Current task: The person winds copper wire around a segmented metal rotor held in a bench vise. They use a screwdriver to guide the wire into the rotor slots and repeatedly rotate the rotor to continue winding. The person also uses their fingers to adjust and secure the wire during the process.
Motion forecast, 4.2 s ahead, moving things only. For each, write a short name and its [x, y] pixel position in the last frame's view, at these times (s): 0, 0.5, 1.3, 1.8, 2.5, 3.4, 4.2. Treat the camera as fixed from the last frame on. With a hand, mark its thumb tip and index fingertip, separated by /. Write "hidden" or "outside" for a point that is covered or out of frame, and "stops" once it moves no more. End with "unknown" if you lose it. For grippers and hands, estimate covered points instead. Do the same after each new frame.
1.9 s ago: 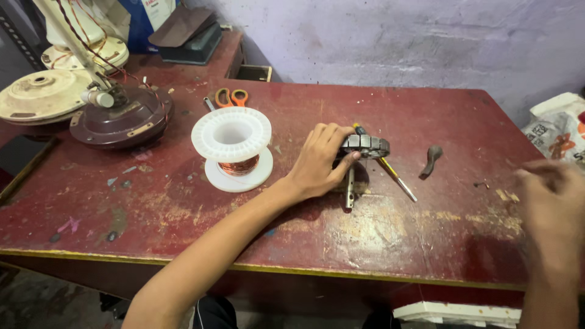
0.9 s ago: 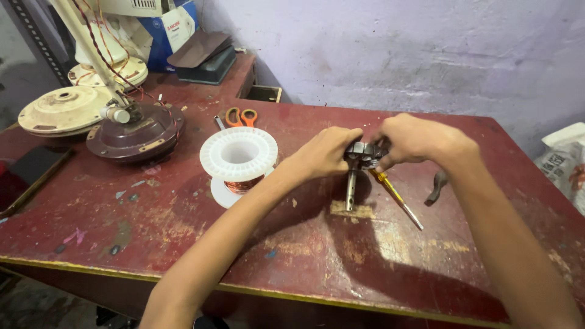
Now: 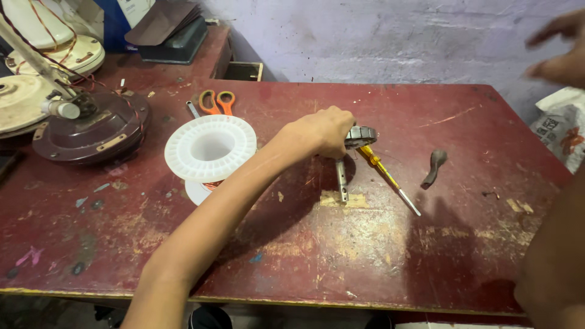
thin copper wire strand: [448, 119] [418, 122] [369, 126] [401, 106] hidden [394, 125] hidden
left hand: [335, 150]/[338, 137] [340, 154]/[340, 143] [353, 150]/[336, 146] [364, 146]/[341, 144] [369, 146]/[349, 145] [365, 144]/[345, 143] [363, 143]/[342, 145]
right hand: [481, 79]/[495, 39] [366, 136]/[369, 121] [381, 125]/[372, 120] [438, 87]/[429, 80] [411, 111]/[404, 68] [419, 118]/[404, 113] [530, 66]/[536, 32]

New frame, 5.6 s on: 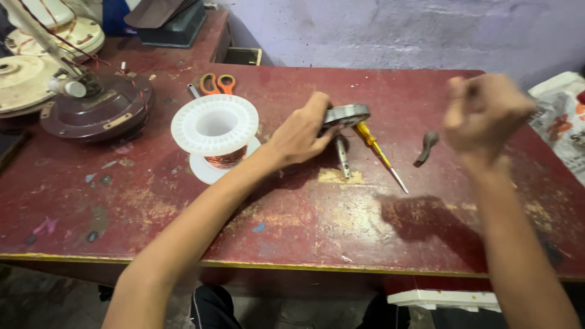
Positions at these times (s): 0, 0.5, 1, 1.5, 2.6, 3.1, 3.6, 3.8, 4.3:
thin copper wire strand: hidden hidden hidden [343, 150] hidden [344, 145] [352, 138] [352, 135] [355, 133]
left hand: [339, 126]/[330, 108] [346, 125]/[335, 108] [347, 127]/[336, 109] [344, 127]/[340, 109] [348, 127]/[336, 113] [344, 126]/[343, 109] [346, 125]/[342, 109] [344, 126]/[340, 110] [336, 133]/[336, 112]
right hand: [462, 82]/[464, 96] [543, 65]/[549, 61] [369, 118]/[375, 114] [354, 159]/[352, 168] [456, 103]/[455, 114] [351, 145]/[360, 141] [354, 142]/[366, 146] [355, 139]/[369, 150] [357, 134]/[371, 145]

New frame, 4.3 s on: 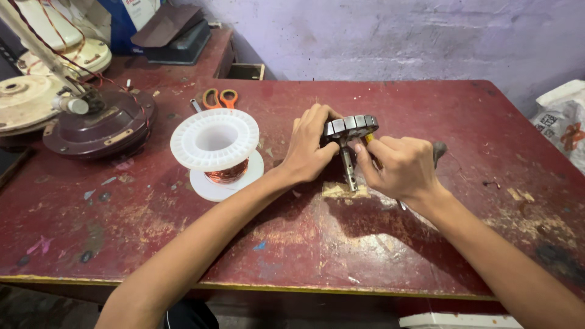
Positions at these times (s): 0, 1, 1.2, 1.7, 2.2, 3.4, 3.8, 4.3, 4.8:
left hand: [335, 146]/[335, 124] [345, 141]/[340, 124] [345, 142]/[339, 125] [342, 142]/[342, 125] [347, 140]/[345, 120] [343, 139]/[352, 114] [338, 141]/[351, 118] [346, 137]/[333, 119] [346, 138]/[335, 115]
right hand: [358, 147]/[372, 158] [343, 169]/[346, 155] [346, 161]/[349, 150] [352, 148]/[347, 147] [365, 138]/[358, 140] [349, 157]/[351, 125] [350, 156]/[353, 140] [358, 154]/[357, 158] [379, 143]/[390, 170]

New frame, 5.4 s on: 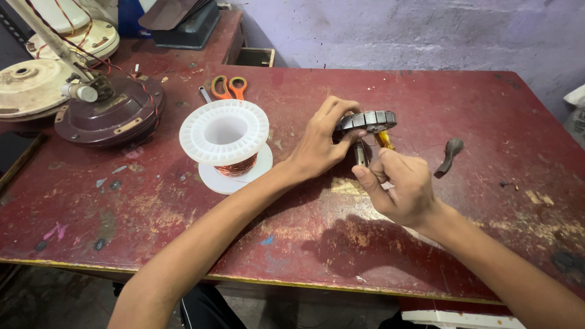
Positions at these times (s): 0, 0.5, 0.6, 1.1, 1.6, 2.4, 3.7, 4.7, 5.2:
thin copper wire strand: [358, 159] [372, 145] [381, 140] [387, 166] [362, 190] hidden [358, 160] [362, 142] [350, 161]
left hand: [363, 134]/[358, 108] [364, 132]/[348, 116] [364, 132]/[352, 115] [350, 148]/[356, 111] [361, 131]/[362, 110] stops
right hand: [360, 170]/[381, 183] [386, 151]/[400, 180] [398, 143]/[409, 175] [436, 159]/[441, 185] [384, 208]/[401, 233] [398, 124]/[409, 123] [376, 175]/[358, 173] [369, 140]/[362, 150] [360, 153]/[354, 159]

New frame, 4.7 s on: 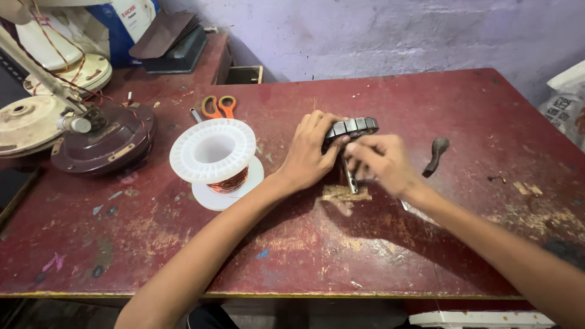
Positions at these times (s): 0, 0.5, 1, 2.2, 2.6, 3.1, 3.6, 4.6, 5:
segmented metal rotor with shaft: [347, 131] [346, 133] [342, 134] [334, 144] stops
thin copper wire strand: [347, 149] [337, 168] [335, 189] [362, 101] [370, 119] [381, 141] [373, 85] [375, 117] [376, 131]
left hand: [344, 139]/[343, 123] [345, 140]/[344, 123] [345, 141]/[344, 124] [287, 84]/[271, 110] [359, 128]/[347, 74] [364, 143]/[354, 149] [287, 78]/[280, 98] [370, 153]/[377, 108] [362, 137]/[361, 148]
right hand: [353, 147]/[348, 157] [346, 161]/[341, 167] [303, 318]/[311, 310] [488, 92]/[478, 98] [418, 117]/[419, 135] [418, 115]/[420, 137] [476, 91]/[475, 100] [365, 152]/[357, 147] [404, 117]/[395, 120]

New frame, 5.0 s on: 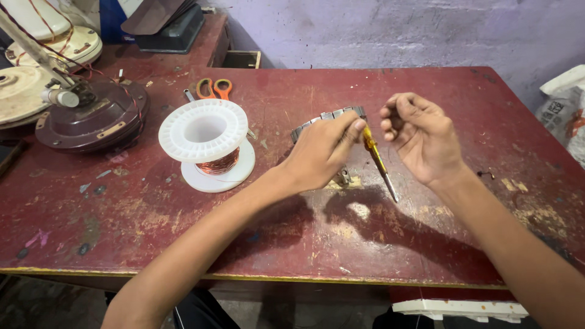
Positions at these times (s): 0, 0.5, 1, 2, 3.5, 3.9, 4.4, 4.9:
thin copper wire strand: [373, 117] [331, 142] hidden hidden [329, 118] [331, 126] [332, 137] [360, 117]
left hand: [359, 122]/[356, 134] [329, 90]/[335, 113] [344, 100]/[345, 126] [359, 128]/[349, 115] [327, 114]/[348, 101] [320, 95]/[353, 111] [336, 101]/[338, 84] [353, 139]/[355, 118]
right hand: [401, 104]/[392, 107] [340, 157]/[332, 157] [324, 187]/[323, 168] [342, 159]/[344, 147] [330, 153]/[338, 115] [331, 151]/[325, 137] [337, 149]/[341, 129] [368, 122]/[363, 116]

